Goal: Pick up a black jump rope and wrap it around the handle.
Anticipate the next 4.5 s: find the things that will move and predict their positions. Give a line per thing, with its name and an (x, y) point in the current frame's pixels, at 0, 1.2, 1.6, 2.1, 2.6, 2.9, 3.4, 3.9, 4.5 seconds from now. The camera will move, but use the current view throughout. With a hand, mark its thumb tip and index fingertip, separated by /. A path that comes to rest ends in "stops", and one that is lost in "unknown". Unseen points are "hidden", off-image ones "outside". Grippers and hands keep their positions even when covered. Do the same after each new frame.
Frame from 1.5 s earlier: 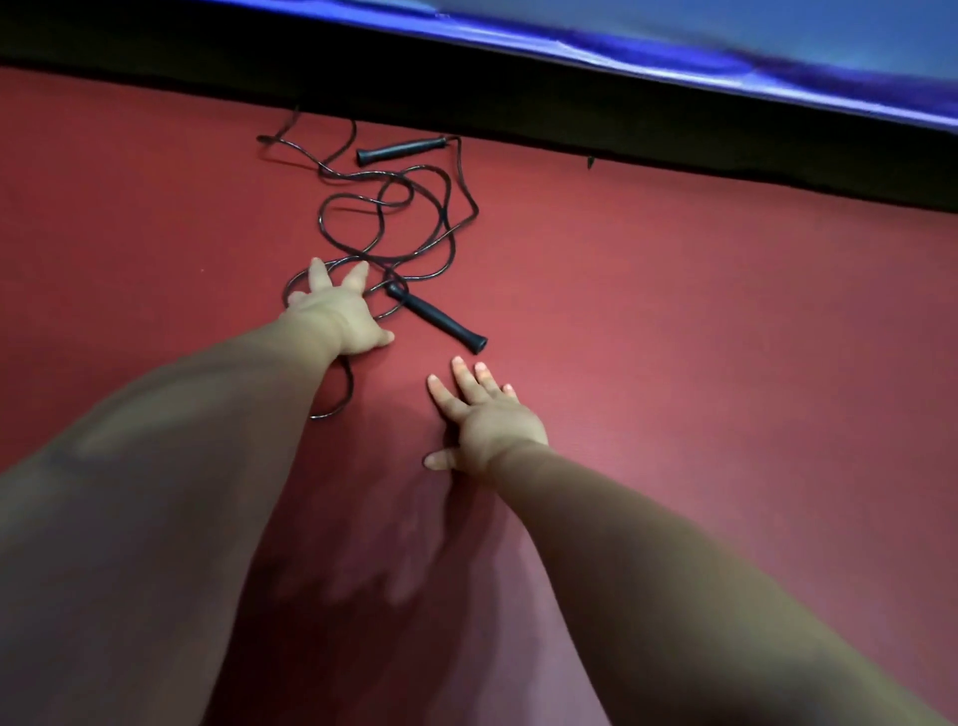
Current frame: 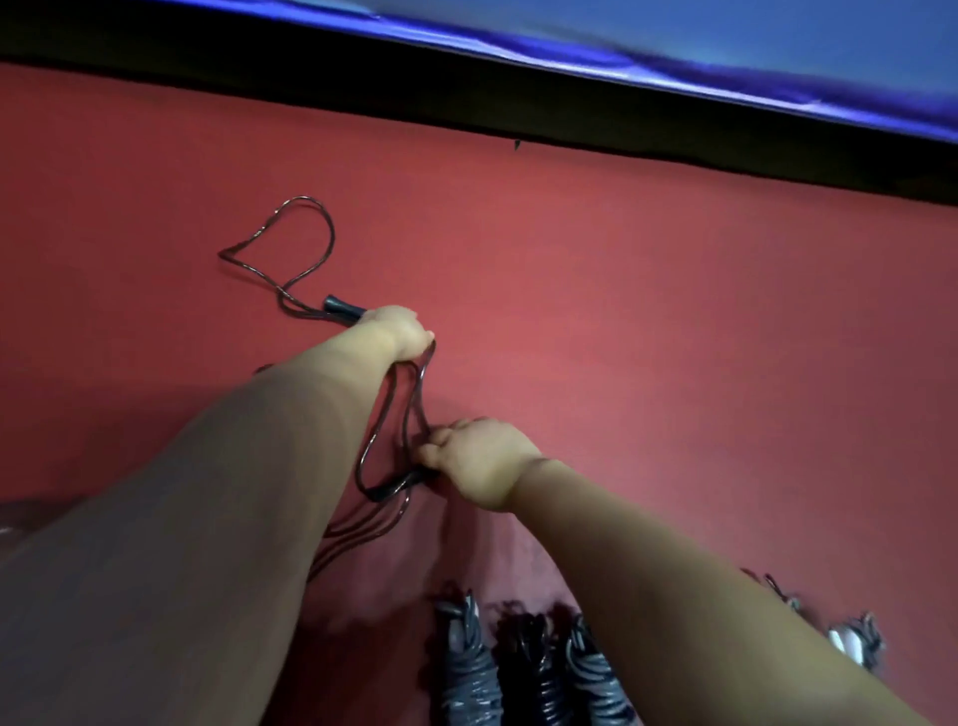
black jump rope: (392, 404) (428, 339) (533, 221) (840, 88) hidden hidden outside hidden (566, 103)
left hand: (429, 328)/(404, 314) (449, 229)/(454, 194) (580, 26)/outside (883, 207)/outside unknown
right hand: (430, 455)/(406, 440) (559, 383)/(580, 399) (767, 156)/(773, 158) unknown

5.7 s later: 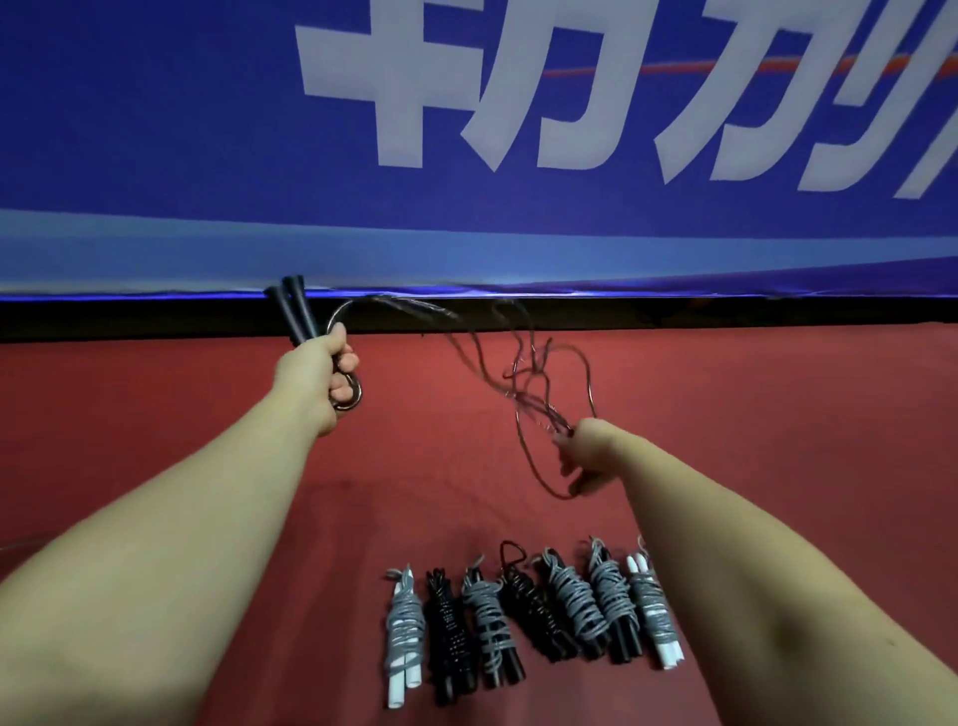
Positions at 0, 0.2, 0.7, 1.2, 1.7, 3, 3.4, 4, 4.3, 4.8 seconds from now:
black jump rope: (322, 341) (350, 358) (407, 385) (351, 422) (386, 433) (325, 363) (351, 403) (388, 404) (398, 419) (450, 405)
left hand: (344, 327)/(343, 345) (376, 356)/(371, 376) (436, 366)/(430, 391) (377, 408)/(374, 423) (425, 430)/(418, 442) (354, 351)/(336, 363) (379, 411)/(375, 411) (407, 415)/(392, 402) (413, 374)/(412, 404) (481, 432)/(477, 421)
right hand: (554, 420)/(558, 447) (568, 374)/(564, 394) (491, 434)/(507, 438) (516, 418)/(513, 438) (503, 429)/(502, 430) (598, 326)/(606, 336) (520, 304)/(536, 309) (537, 401)/(542, 385) (545, 422)/(550, 429) (491, 392)/(502, 386)

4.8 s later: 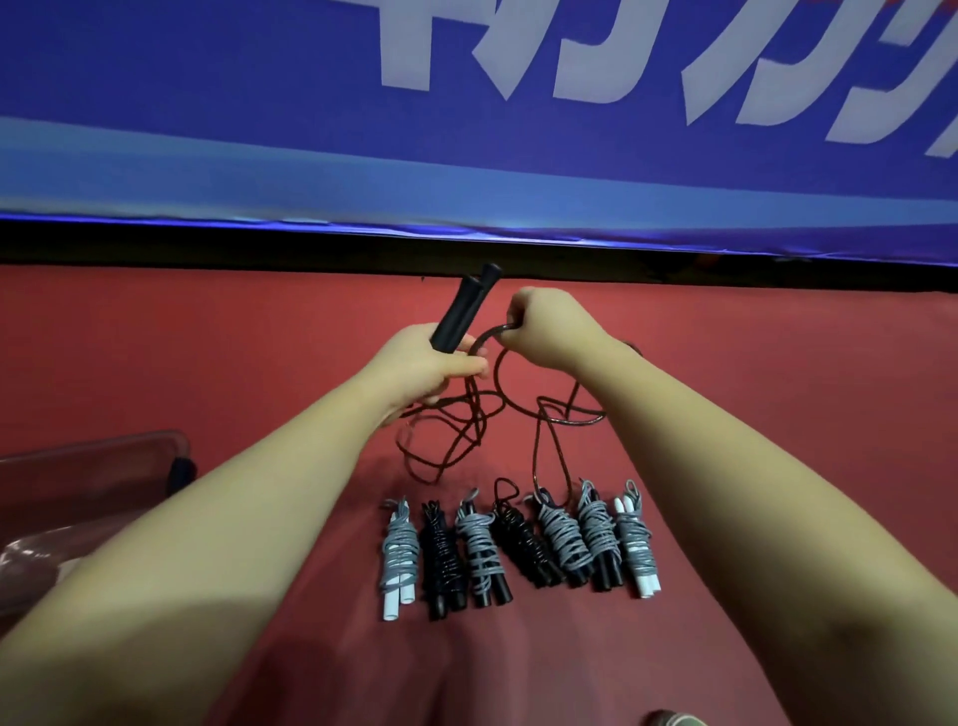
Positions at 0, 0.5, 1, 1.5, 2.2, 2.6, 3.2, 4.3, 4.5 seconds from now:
black jump rope: (454, 337) (357, 325) (356, 375) (459, 370) (413, 338) (410, 344) (379, 339) (386, 274) (427, 270)
left hand: (484, 364)/(480, 354) (372, 331)/(376, 338) (359, 395)/(356, 392) (484, 373)/(490, 403) (443, 342)/(437, 369) (445, 349)/(428, 375) (401, 341)/(390, 356) (417, 243)/(399, 277) (460, 235)/(444, 274)
right hand: (495, 326)/(506, 321) (581, 337)/(600, 334) (574, 371)/(565, 347) (532, 340)/(521, 321) (549, 338)/(556, 292) (527, 299)/(478, 325) (655, 369)/(659, 351) (582, 395)/(588, 351) (403, 412)/(401, 365)

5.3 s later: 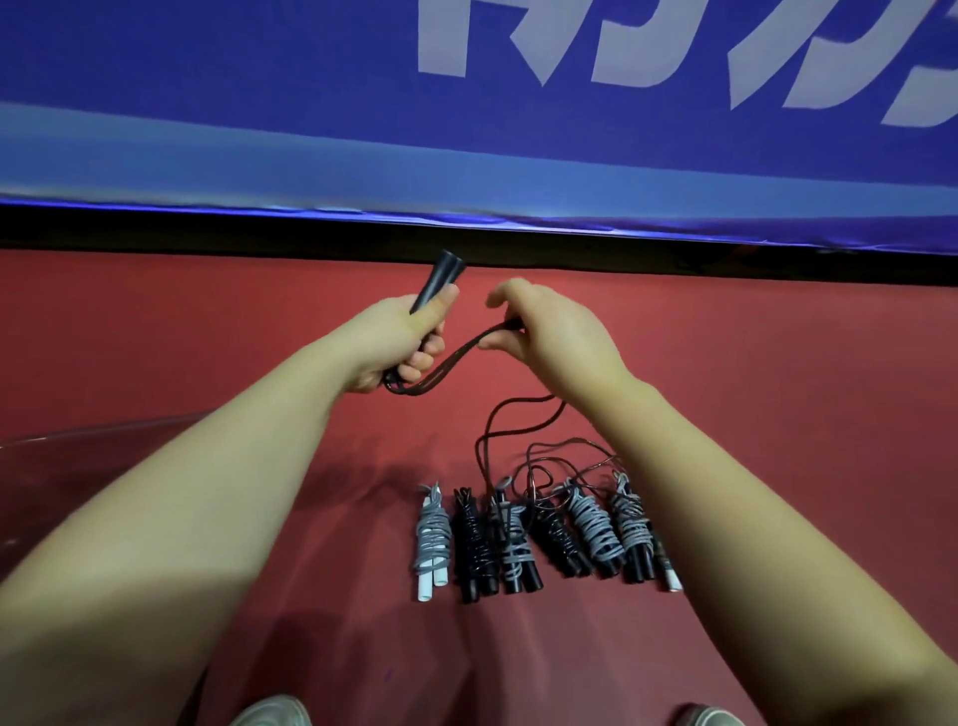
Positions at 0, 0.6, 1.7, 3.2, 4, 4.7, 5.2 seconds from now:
black jump rope: (424, 322) (465, 365) (466, 380) (478, 358) (485, 397) (448, 329) (504, 431)
left hand: (456, 283)/(439, 324) (496, 401)/(458, 399) (503, 406)/(475, 404) (500, 362)/(482, 374) (501, 426)/(483, 418) (465, 345)/(446, 347) (507, 460)/(486, 443)
right hand: (476, 334)/(491, 289) (504, 347)/(483, 314) (528, 377)/(528, 353) (520, 358)/(513, 315) (546, 329)/(540, 332) (528, 361)/(526, 364) (489, 356)/(505, 347)

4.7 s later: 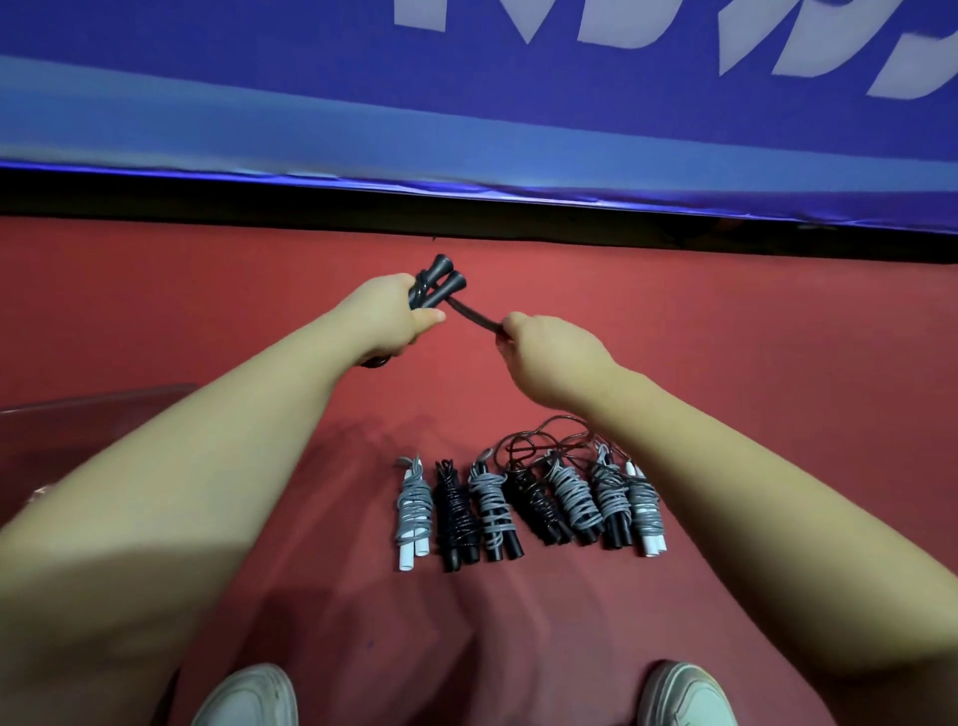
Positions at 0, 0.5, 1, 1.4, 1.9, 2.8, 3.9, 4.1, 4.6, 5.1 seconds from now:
black jump rope: (425, 296) (483, 401) (431, 277) (434, 332) (487, 393) (402, 306) (508, 332) (452, 252) (484, 283) (551, 235)
bundled grey jump rope with black handles: (611, 497) (611, 497) (611, 497) (611, 497) (611, 497) (611, 497) (611, 497) (611, 497) (617, 502) (648, 458)
bundled grey jump rope with white handles: (645, 509) (645, 509) (645, 509) (645, 509) (645, 509) (645, 509) (651, 512) (650, 513) (656, 515) (673, 508)
left hand: (443, 314)/(423, 316) (486, 430)/(464, 413) (455, 292)/(439, 298) (439, 351)/(414, 345) (500, 430)/(469, 421) (414, 336)/(407, 328) (504, 371)/(477, 349) (464, 282)/(442, 272) (492, 310)/(485, 264) (567, 266)/(559, 228)
right hand: (507, 330)/(506, 333) (467, 322)/(484, 315) (490, 342)/(491, 340) (467, 322)/(475, 314) (486, 345)/(490, 344) (497, 325)/(509, 319) (514, 347)/(513, 363) (515, 367)/(515, 384) (636, 295)/(641, 299) (663, 192)/(642, 214)

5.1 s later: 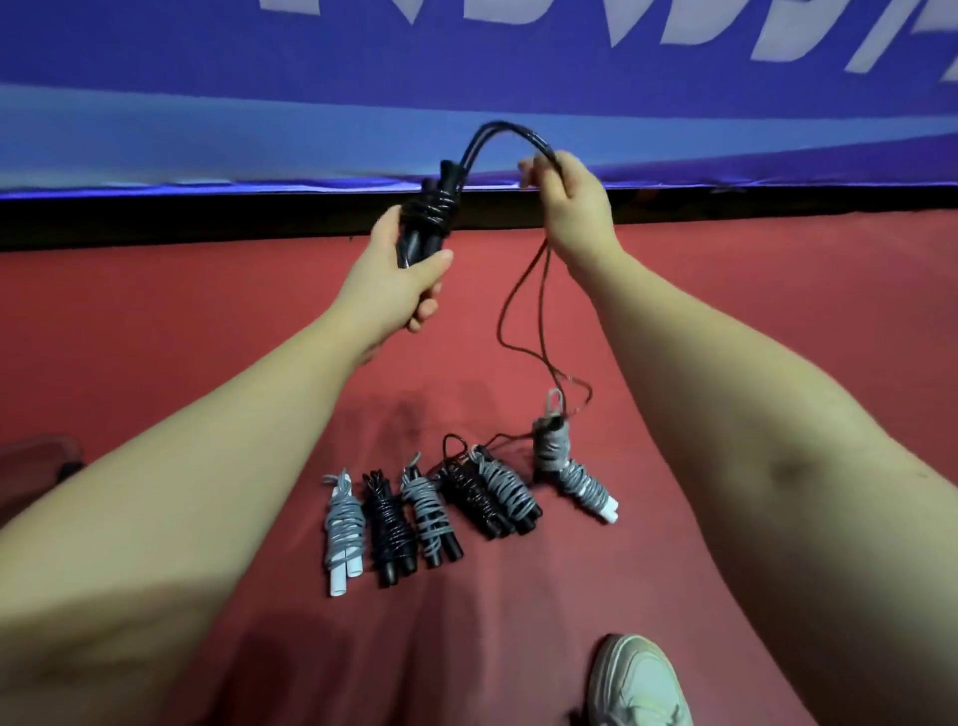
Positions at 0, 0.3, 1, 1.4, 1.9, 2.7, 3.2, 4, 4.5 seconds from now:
black jump rope: (428, 225) (443, 255) (358, 283) (386, 244) (438, 237) (440, 395) (467, 317) (337, 314) (442, 436)
bundled grey jump rope with black handles: (552, 445) (483, 381) (468, 386) stops
left hand: (445, 256)/(432, 217) (452, 288)/(436, 240) (371, 308)/(337, 254) (401, 273)/(394, 227) (443, 268)/(442, 228) (424, 419)/(402, 400) (435, 361)/(439, 356) (321, 339)/(310, 330) (409, 438)/(414, 425)
right hand: (537, 168)/(520, 193) (533, 212)/(534, 241) (521, 290)/(533, 321) (499, 415)/(497, 438) (469, 294)/(470, 294) (413, 338)/(421, 314) (467, 337)/(466, 338) (403, 339)/(409, 344) (408, 351)/(418, 326)

